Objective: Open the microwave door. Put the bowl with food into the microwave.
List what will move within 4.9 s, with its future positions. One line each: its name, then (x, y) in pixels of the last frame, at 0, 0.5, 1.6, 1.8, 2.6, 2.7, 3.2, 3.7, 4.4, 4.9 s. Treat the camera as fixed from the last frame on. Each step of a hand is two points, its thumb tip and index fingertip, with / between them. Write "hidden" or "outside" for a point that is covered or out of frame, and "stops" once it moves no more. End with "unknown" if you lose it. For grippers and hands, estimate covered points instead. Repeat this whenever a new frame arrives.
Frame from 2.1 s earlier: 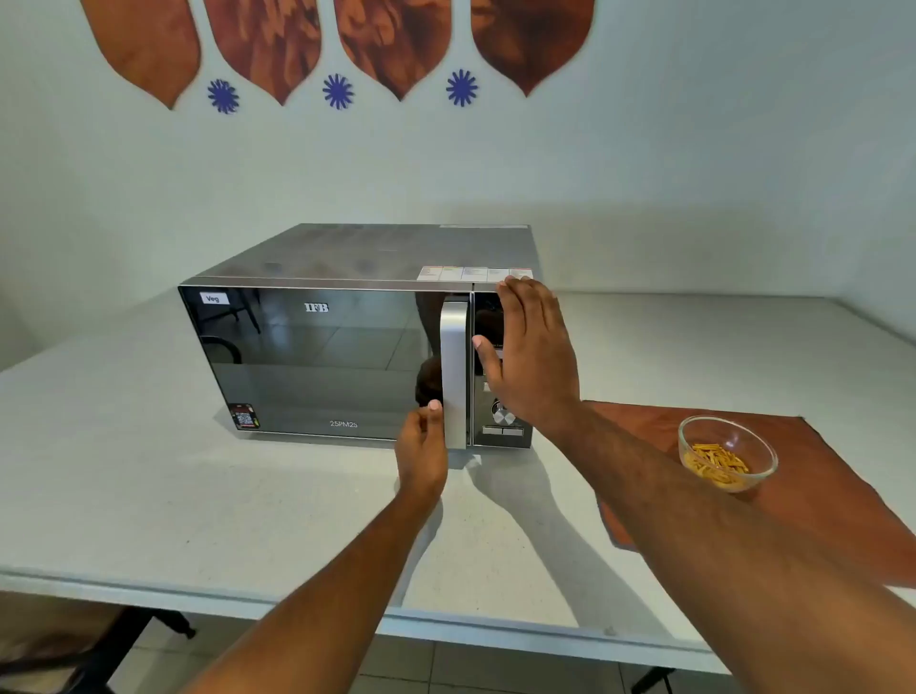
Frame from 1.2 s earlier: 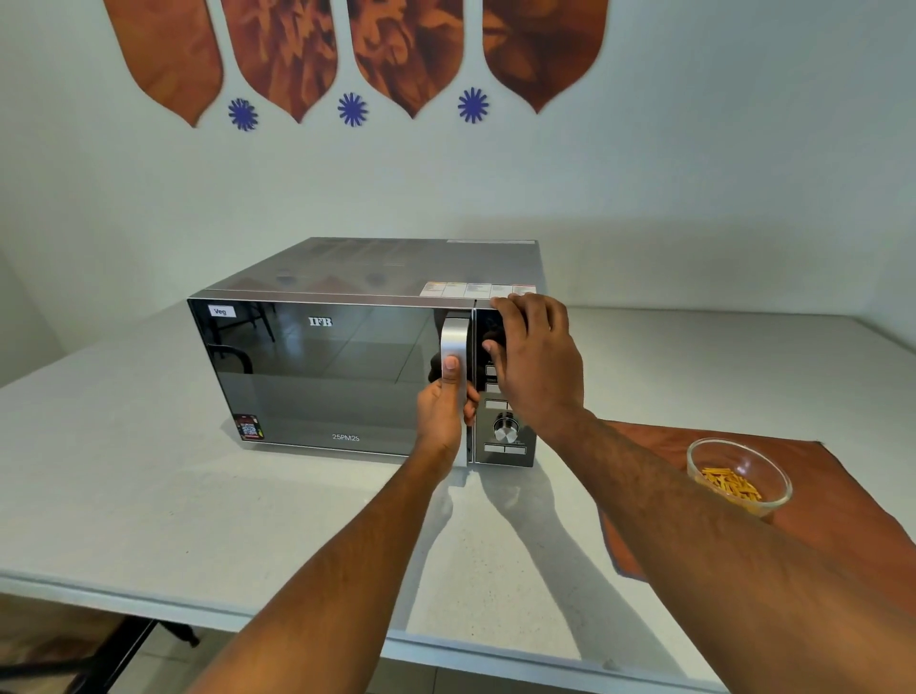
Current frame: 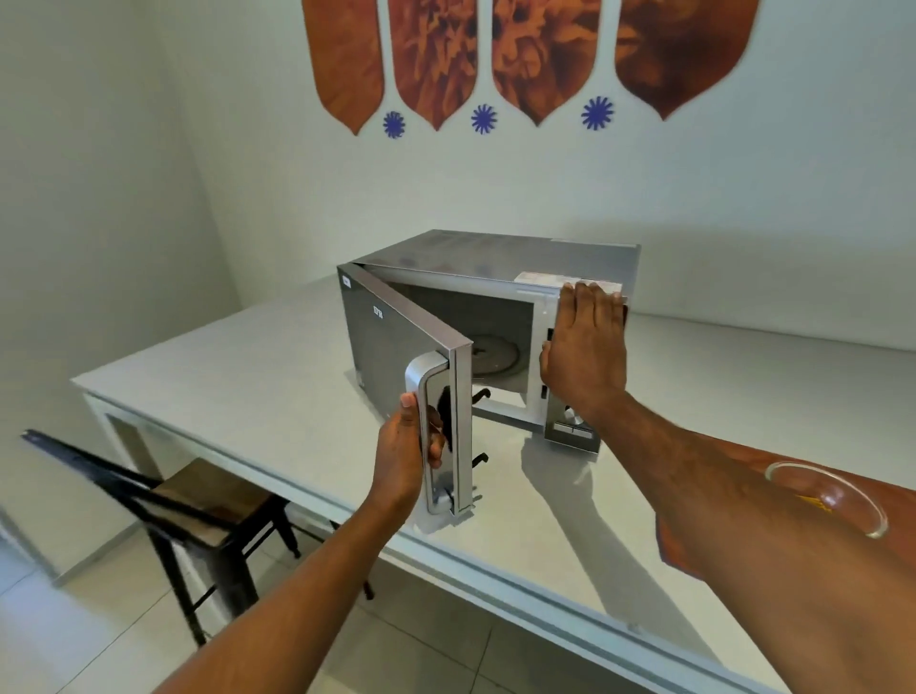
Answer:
microwave door: (395, 372) (316, 384) (260, 375) stops
glass bowl with yellow food: (826, 499) (826, 499) (826, 499) (826, 499) (826, 499) (826, 499) (826, 499) (811, 506) (774, 489) (638, 468)
left hand: (408, 397)/(444, 424) (228, 422)/(188, 399) (212, 388)/(109, 397) (242, 378)/(126, 369) (579, 384)/(524, 338) (630, 395)/(578, 345) (768, 472)/(729, 422) (783, 464)/(797, 473) (739, 445)/(757, 451) (601, 431)/(620, 428)
right hand: (546, 352)/(573, 289) (530, 356)/(577, 300) (520, 367)/(561, 299) (521, 368)/(558, 299) (680, 420)/(733, 376) (717, 434)/(773, 396) (834, 478)/(871, 467) (876, 497)/(841, 489) (833, 484)/(803, 462) (683, 448)/(658, 440)

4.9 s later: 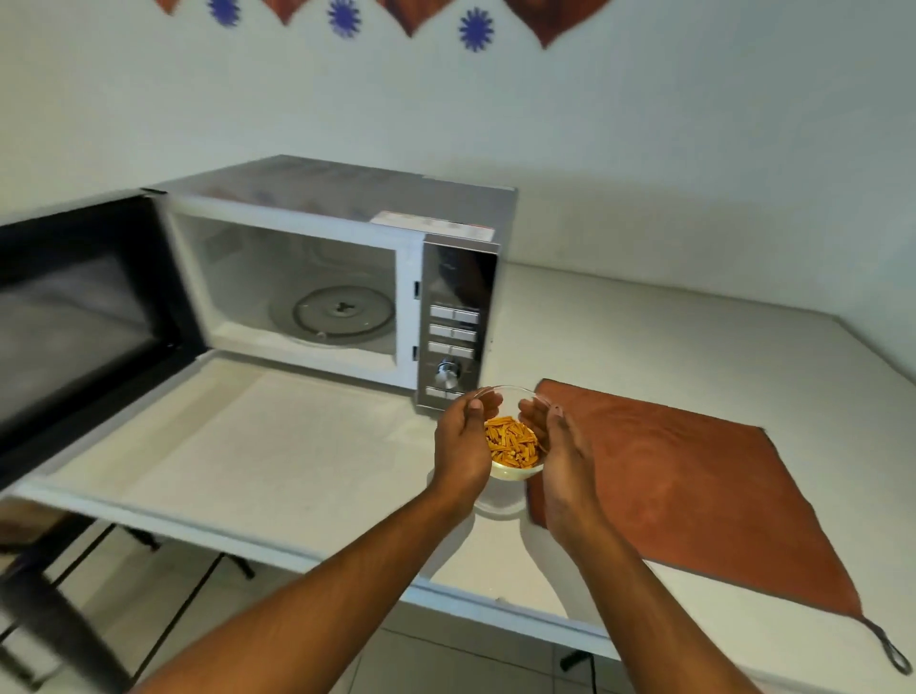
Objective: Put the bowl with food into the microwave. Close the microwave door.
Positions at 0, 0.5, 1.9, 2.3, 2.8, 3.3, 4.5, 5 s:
glass bowl with yellow food: (511, 435) (379, 413) (327, 297) (334, 290) stops
left hand: (473, 399)/(494, 392) (330, 381)/(357, 369) (289, 290)/(307, 295) (295, 274)/(314, 278) (296, 272)/(313, 280) (295, 274)/(311, 283) (180, 315)/(168, 303) (4, 344)/outside
right hand: (555, 410)/(531, 402) (418, 379)/(401, 369) (354, 276)/(352, 280) (362, 273)/(365, 275) (362, 276)/(365, 279) (367, 276)/(377, 279) (338, 316)/(348, 302) (379, 299)/(396, 251)

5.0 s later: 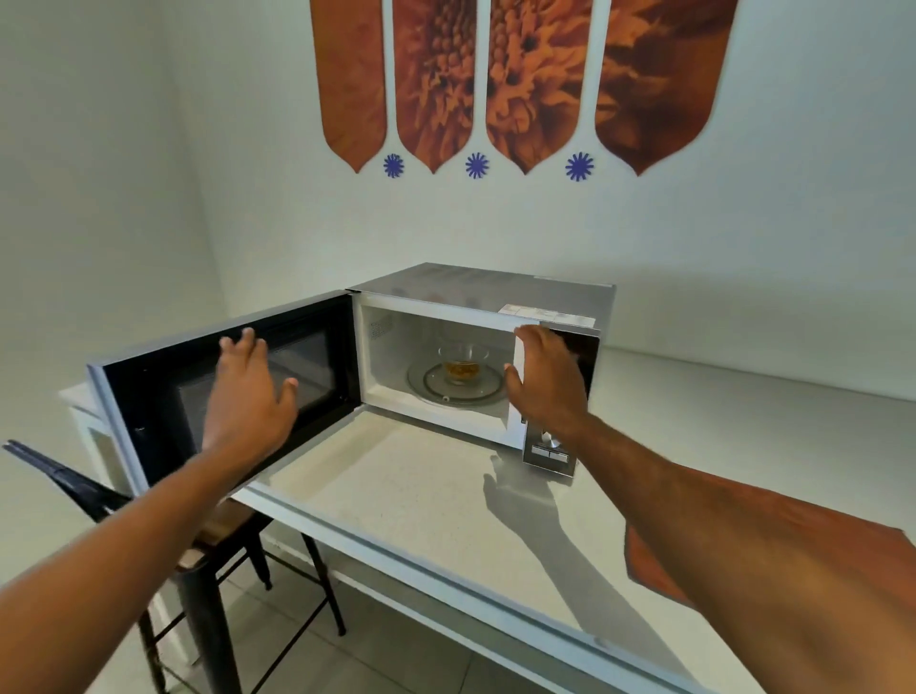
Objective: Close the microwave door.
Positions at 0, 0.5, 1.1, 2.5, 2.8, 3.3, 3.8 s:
microwave door: (250, 393) (256, 394) (298, 409) (419, 380) (424, 376) stops
left hand: (290, 380)/(255, 341) (186, 383)/(126, 343) (256, 392)/(223, 371) (515, 338)/(520, 362) (525, 331)/(529, 355) (527, 329)/(534, 349) (529, 341)/(504, 341)
right hand: (507, 366)/(520, 332) (560, 382)/(565, 324) (554, 386)/(565, 326) (556, 343)/(555, 321) (557, 334)/(556, 321) (558, 334)/(558, 319) (541, 362)/(561, 314)

